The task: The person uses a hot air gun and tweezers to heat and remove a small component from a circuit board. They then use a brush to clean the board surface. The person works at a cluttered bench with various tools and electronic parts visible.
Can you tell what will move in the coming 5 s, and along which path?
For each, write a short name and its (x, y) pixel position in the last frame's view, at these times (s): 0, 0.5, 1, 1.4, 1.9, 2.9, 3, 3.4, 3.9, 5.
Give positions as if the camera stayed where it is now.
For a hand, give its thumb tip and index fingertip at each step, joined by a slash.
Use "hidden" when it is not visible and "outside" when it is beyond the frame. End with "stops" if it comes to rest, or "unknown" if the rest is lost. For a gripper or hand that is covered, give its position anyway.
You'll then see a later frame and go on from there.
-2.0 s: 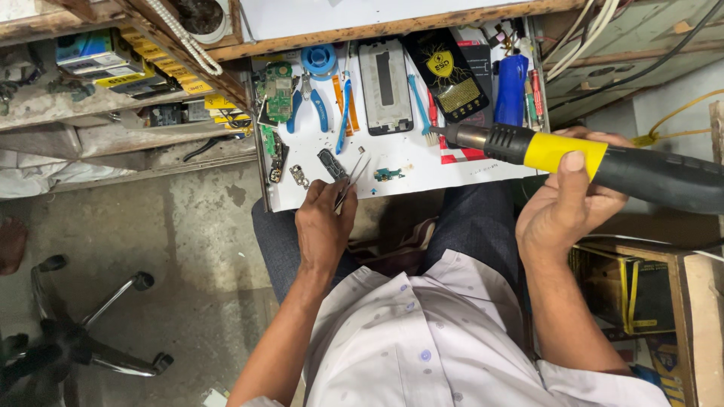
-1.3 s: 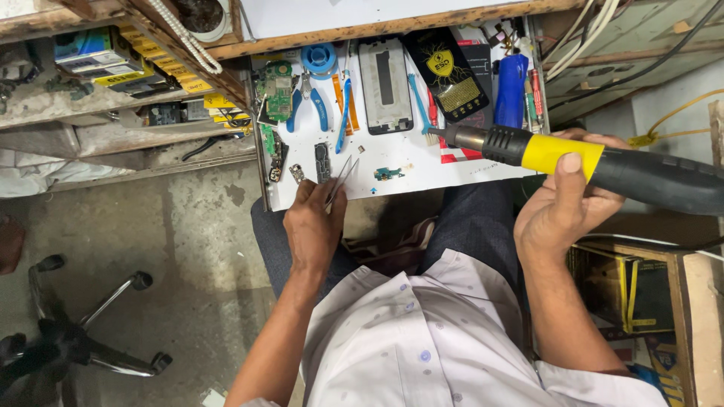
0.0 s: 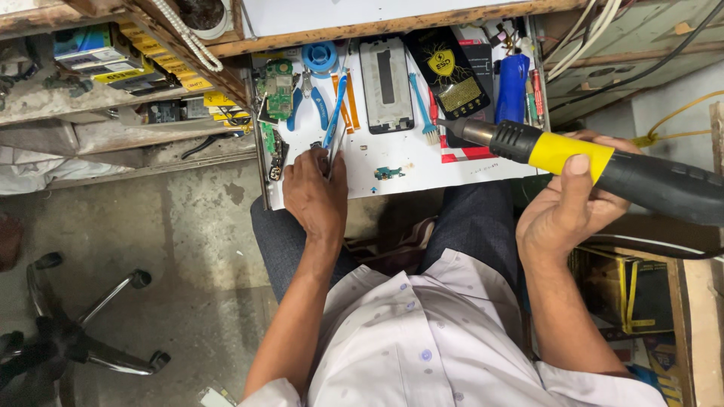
black and yellow hot air gun: (571, 158) (579, 149) (572, 156) (577, 181) (530, 182) (429, 191) (428, 192) (434, 185) (481, 201) outside
metal tweezers: (336, 153) (344, 132) (324, 146) stops
blue pry tool: (336, 113) (340, 105) (322, 107) stops
left hand: (339, 157)/(324, 157) (345, 139)/(333, 145) (401, 164)/(406, 169) (563, 217)/(556, 204) (531, 206)/(520, 202) (433, 209)/(436, 194) (431, 210)/(434, 195) (437, 203)/(441, 191) (488, 222)/(483, 203) (514, 241)/(513, 212)
right hand: (577, 160)/(599, 144) (562, 160)/(621, 144) (534, 167)/(590, 164) (554, 195)/(588, 188) (485, 227)/(501, 206) outside outside outside outside (637, 91)/(722, 61)

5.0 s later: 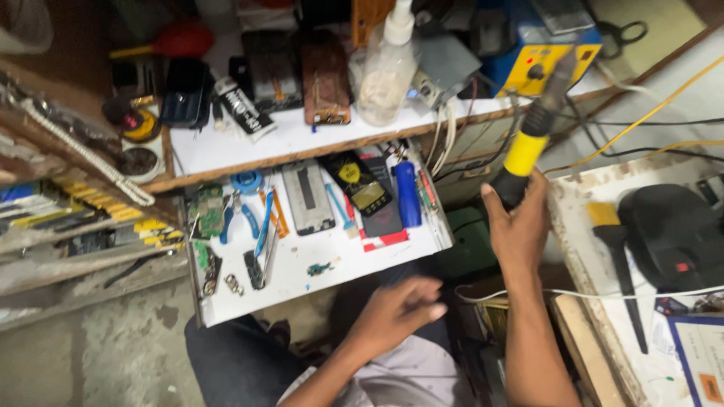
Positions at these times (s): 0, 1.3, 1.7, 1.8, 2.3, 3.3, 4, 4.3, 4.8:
black and yellow hot air gun: (525, 154) (473, 87) stops
light blue brush: (340, 209) (340, 209) (340, 209) (340, 209) (340, 209) (340, 209) (340, 209) (332, 196) (346, 195)
black and yellow screen protector pack: (358, 182) (358, 182) (358, 182) (358, 182) (340, 167) (347, 167) stops
left hand: (438, 311)/(434, 286) (288, 277)/(287, 265) (262, 256)/(260, 248) (264, 264)/(261, 256) (279, 259)/(275, 251) (231, 255)/(227, 250) (248, 257)/(244, 250) (255, 260)/(250, 252) (251, 263)/(247, 257)
right hand: (486, 187)/(525, 165) (460, 131)/(465, 129) (340, 207)/(345, 200) (335, 207)/(344, 201) (333, 203)/(343, 195) (333, 213)/(344, 198) (335, 218)/(342, 204) (331, 221)/(331, 196) (350, 212)/(346, 190)

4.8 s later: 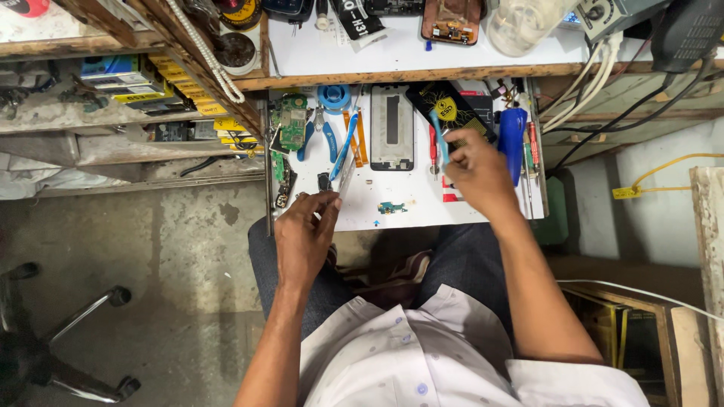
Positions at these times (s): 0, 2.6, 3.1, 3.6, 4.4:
light blue brush: (441, 145) hidden hidden hidden (566, 196)
left hand: (337, 202)/(332, 193) (350, 215)/(348, 211) (352, 222)/(350, 216) (370, 218)/(370, 205) (351, 181)/(342, 182)

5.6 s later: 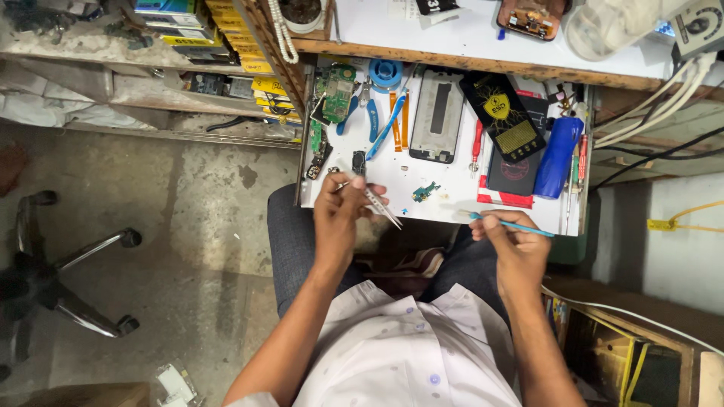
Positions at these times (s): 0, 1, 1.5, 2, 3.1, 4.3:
metal tweezers: (373, 199) (377, 184) (382, 183) (381, 184) stops
light blue brush: (509, 225) (508, 218) (472, 202) (458, 197) (454, 188) (441, 180)
small teal circuit board: (425, 192) (422, 194) (420, 191) (417, 191) (415, 191) (410, 193)
left hand: (359, 184)/(360, 184) (379, 182)/(370, 178) (384, 180)/(374, 178) (382, 181)/(373, 179) (381, 180)/(373, 177) (375, 179)/(366, 177)
right hand: (485, 220)/(485, 218) (482, 216)/(485, 208) (449, 200)/(453, 194) (440, 196)/(443, 188) (440, 192)/(437, 182) (433, 191)/(424, 186)

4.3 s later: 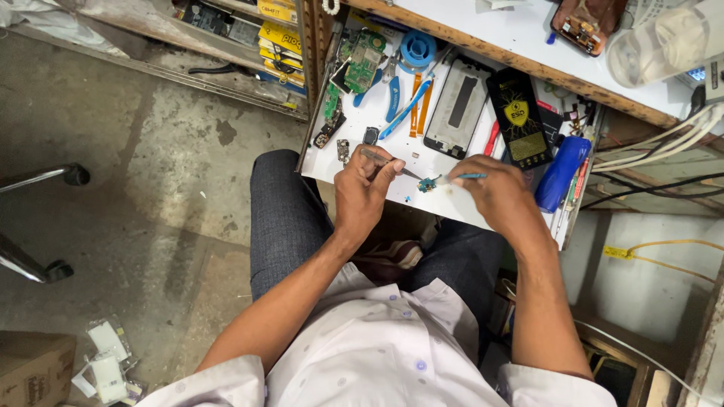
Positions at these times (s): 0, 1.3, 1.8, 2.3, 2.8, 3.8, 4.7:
metal tweezers: (393, 165) (394, 165) (395, 166) (394, 166) (394, 167) (403, 177) (402, 179)
light blue brush: (466, 176) (468, 181) (472, 177) (462, 182) (488, 165) (479, 203) (465, 204)
small teal circuit board: (429, 183) (431, 182) (432, 184) (431, 185) (433, 184) (437, 195) (432, 195)
left hand: (400, 163)/(390, 159) (402, 164)/(392, 159) (403, 164)/(393, 161) (402, 165)/(392, 161) (403, 164)/(392, 161) (410, 176)/(399, 171) (409, 177)/(398, 172)
right hand: (456, 186)/(448, 179) (457, 186)/(452, 180) (460, 184)/(454, 178) (460, 185)/(451, 178) (467, 171)/(468, 166) (463, 204)/(465, 198) (453, 204)/(454, 198)

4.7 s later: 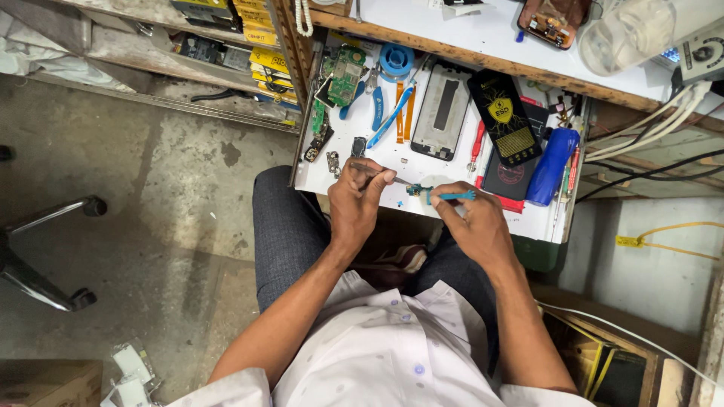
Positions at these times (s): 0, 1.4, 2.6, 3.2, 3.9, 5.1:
metal tweezers: (385, 176) (382, 185) (390, 171) (387, 167) (381, 164) (377, 160)
light blue brush: (450, 197) outside hidden (471, 188) (441, 181) (442, 166)
small teal circuit board: (416, 190) (421, 200) (425, 182) (424, 181) (413, 177) (409, 172)
left hand: (391, 174)/(381, 170) (386, 186)/(375, 182) (388, 170)/(383, 176) (392, 167)/(382, 163) (386, 164)/(376, 160) (384, 159)/(373, 156)
right hand: (438, 197)/(439, 192) outside (722, 57)/outside (457, 190)/(458, 187) (431, 182)/(435, 180) (427, 161)/(430, 174)

